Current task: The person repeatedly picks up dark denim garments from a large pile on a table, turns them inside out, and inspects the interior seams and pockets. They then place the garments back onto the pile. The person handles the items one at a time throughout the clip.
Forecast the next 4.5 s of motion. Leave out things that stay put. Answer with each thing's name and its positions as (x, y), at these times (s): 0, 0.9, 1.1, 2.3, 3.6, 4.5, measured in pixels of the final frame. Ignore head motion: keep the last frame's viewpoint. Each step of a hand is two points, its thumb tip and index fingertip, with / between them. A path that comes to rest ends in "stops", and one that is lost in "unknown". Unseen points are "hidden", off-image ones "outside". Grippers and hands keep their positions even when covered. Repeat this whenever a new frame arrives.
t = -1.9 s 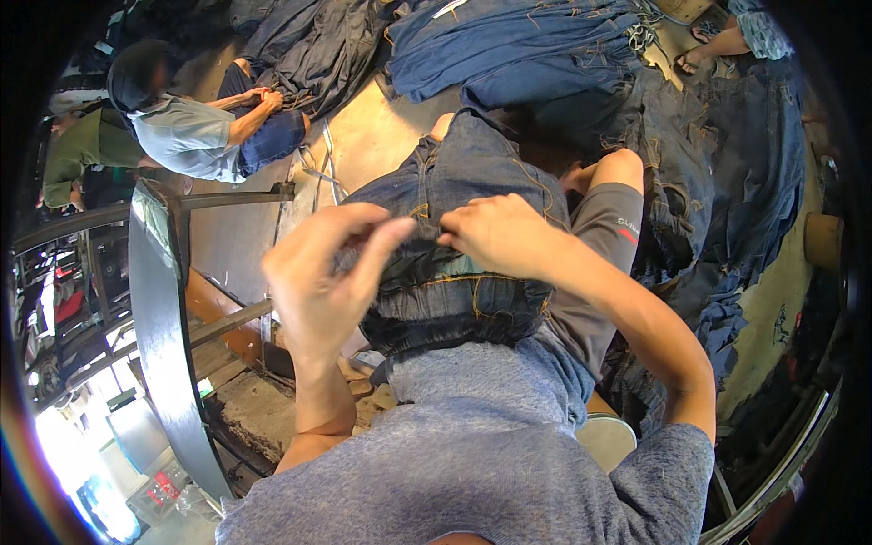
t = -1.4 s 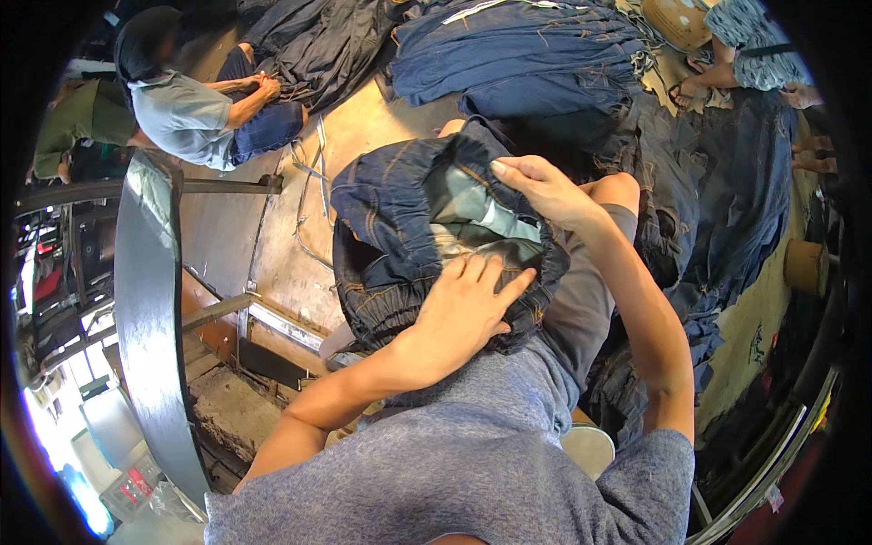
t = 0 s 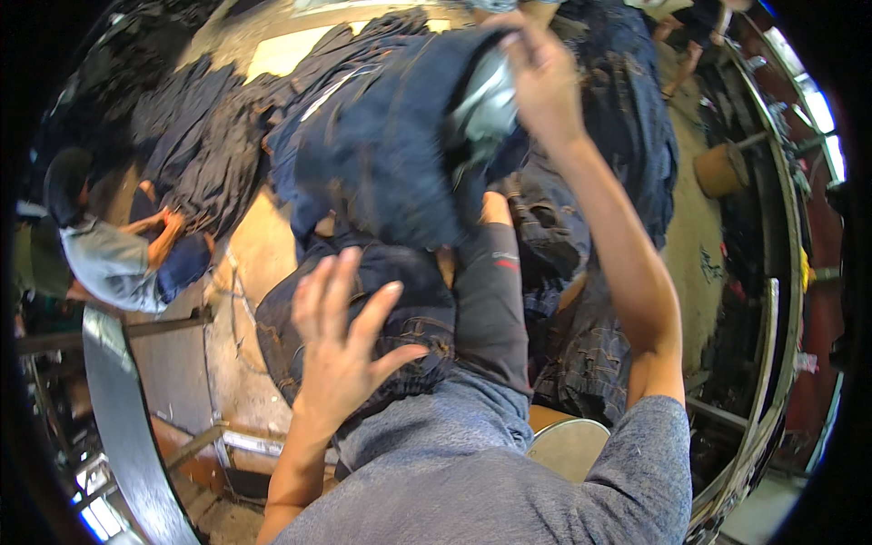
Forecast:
dark blue elastic-waist jeans: (395, 143) (662, 302) (622, 333) stops
dark blue elastic-waist jeans: (375, 313) (375, 313) (375, 313) (335, 295) (601, 88) (543, 195)
left hand: (420, 352)/(393, 283) (345, 293)/(319, 246) (337, 351)/(323, 305) (366, 258)/(354, 255) (359, 356)/(341, 335) (345, 338)/(317, 286)
right hand: (500, 43)/(492, 32) (673, 387)/(677, 374) (614, 357)/(618, 348) (412, 258)/(397, 249) (700, 112)/(693, 85) (365, 299)/(352, 293)

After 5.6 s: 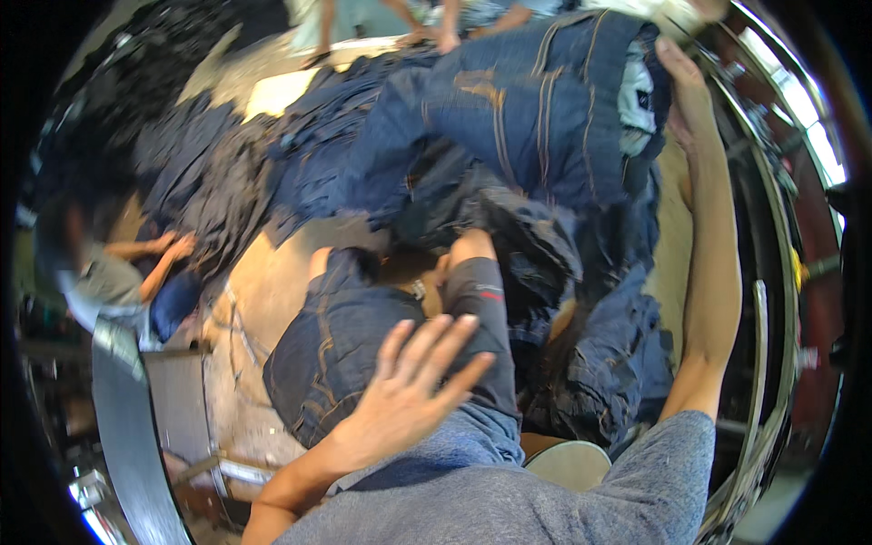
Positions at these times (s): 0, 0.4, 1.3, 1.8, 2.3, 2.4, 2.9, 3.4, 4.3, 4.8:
dark blue elastic-waist jeans: (518, 116) (702, 170) (575, 207) (513, 227) stops
dark blue elastic-waist jeans: (334, 347) (334, 347) (334, 347) (334, 347) (334, 347) (334, 347) (339, 330) (319, 341) (325, 344) (334, 329)
left hand: (458, 396)/(485, 354) (397, 347)/(409, 305) (372, 409)/(360, 364) (353, 432)/(338, 375) (338, 418)/(335, 383) (333, 404)/(335, 376) (330, 322)/(324, 316) (383, 359)/(388, 338) (380, 377)/(389, 357) (374, 380)/(382, 363)
right hand: (662, 45)/(640, 39) (806, 147)/(803, 138) unknown

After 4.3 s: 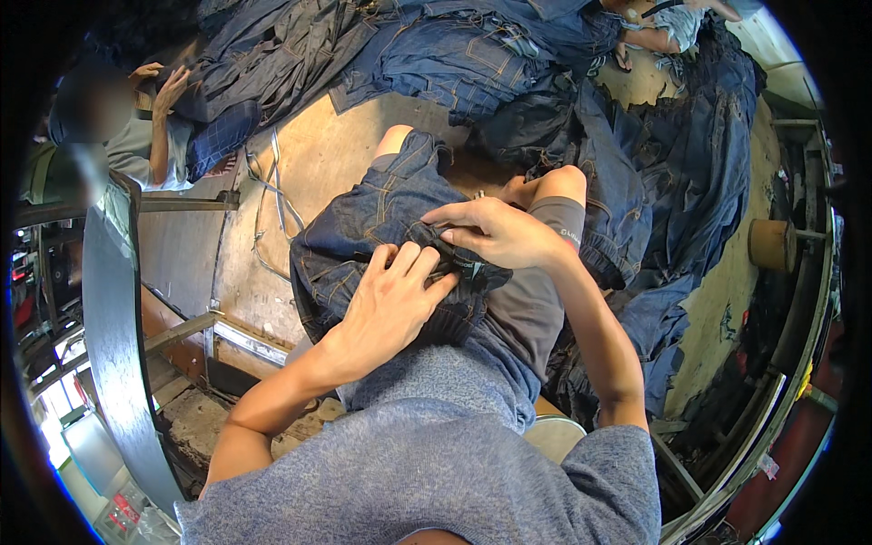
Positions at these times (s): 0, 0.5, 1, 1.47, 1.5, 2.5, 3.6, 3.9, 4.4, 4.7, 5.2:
dark blue elastic-waist jeans: (381, 238) (393, 223) (666, 35) (665, 154) (652, 161) (607, 187) (607, 187) (607, 187) hidden hidden hidden
dark blue elastic-waist jeans: hidden hidden (387, 246) (387, 246) (387, 246) (374, 252) (718, 36) (706, 174) (615, 184) stops
dark blue elastic-waist jeans: hidden hidden hidden hidden hidden hidden (391, 242) (391, 242) (384, 246) (378, 233) (392, 205)
left hand: (431, 295)/(449, 275) (423, 295)/(437, 279) (407, 298)/(402, 276) (361, 336)/(350, 298) (359, 334)/(350, 299) (398, 226)/(382, 220) (434, 310)/(430, 278) (388, 350)/(387, 298) (363, 289)/(365, 279) (383, 275)/(379, 203) (462, 325)/(463, 286)
right hand: (440, 237)/(425, 222) (424, 246)/(397, 215) unknown

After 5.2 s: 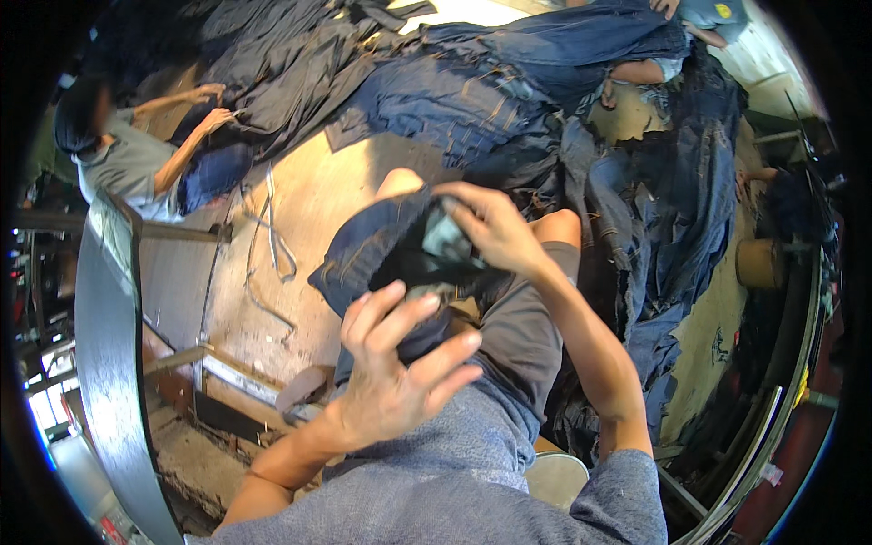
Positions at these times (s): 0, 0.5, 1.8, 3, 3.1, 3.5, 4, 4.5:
dark blue elastic-waist jeans: (395, 252) (665, 59) (599, 231) stops
left hand: (469, 372)/(473, 336) (436, 309)/(416, 272) (407, 231)/(403, 213) (381, 192)/(363, 189) (380, 191)/(363, 188) (378, 192)/(363, 188) (411, 205)/(398, 192) (458, 219)/(450, 201)

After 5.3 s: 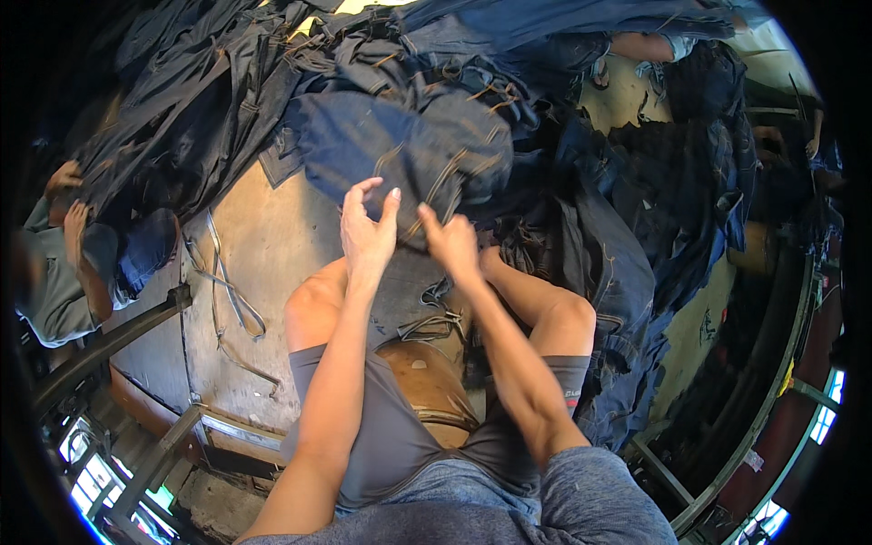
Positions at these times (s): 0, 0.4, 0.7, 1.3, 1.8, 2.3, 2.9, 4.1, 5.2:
tied bundle of dark jeans: (409, 150) (386, 165) (386, 165) (386, 165) (388, 166) (393, 201) outside (397, 512) (565, 491)
left hand: (396, 193)/(378, 183) (363, 187)/(353, 185) (345, 182)/(337, 183) (347, 182)/(340, 184) (348, 185)/(340, 188) (301, 218)/(354, 215) (287, 409)/(306, 297) (520, 451)/(504, 398) (487, 456)/(484, 434)
right hand: (419, 209)/(444, 228) (409, 252)/(449, 226) (364, 254)/(363, 224) (378, 228)/(375, 221) (389, 173)/(400, 178) (377, 191)/(398, 210) (616, 509)/(590, 457) unknown

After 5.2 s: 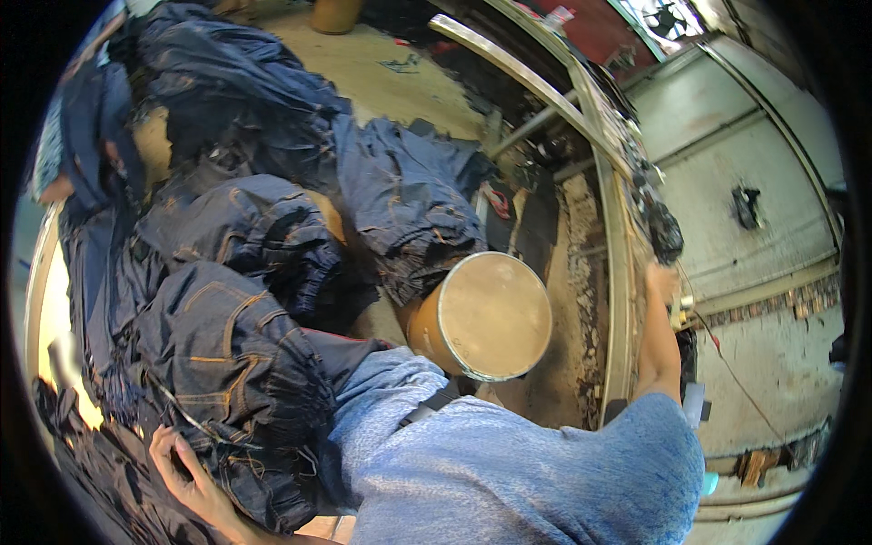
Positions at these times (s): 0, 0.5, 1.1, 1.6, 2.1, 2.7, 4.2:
tied bundle of dark jeans: (232, 381) (181, 444) (204, 477) (221, 425) (228, 442) (210, 446) (201, 493)
red utility knife: hidden hidden (485, 108) (139, 260) (132, 329) (177, 359) hidden
left hand: (174, 441)/(172, 434) (197, 436)/(195, 448) (197, 428)/(193, 412) (182, 367)/(177, 364) (169, 363)/(177, 360) (185, 397)/(194, 391) (194, 380)/(188, 375)
right hand: (654, 258)/(670, 267) (649, 248)/(649, 257) (488, 81)/(478, 80) (121, 274)/(113, 263) (129, 346)/(121, 335) (187, 360)/(167, 349) (291, 230)/(299, 202)

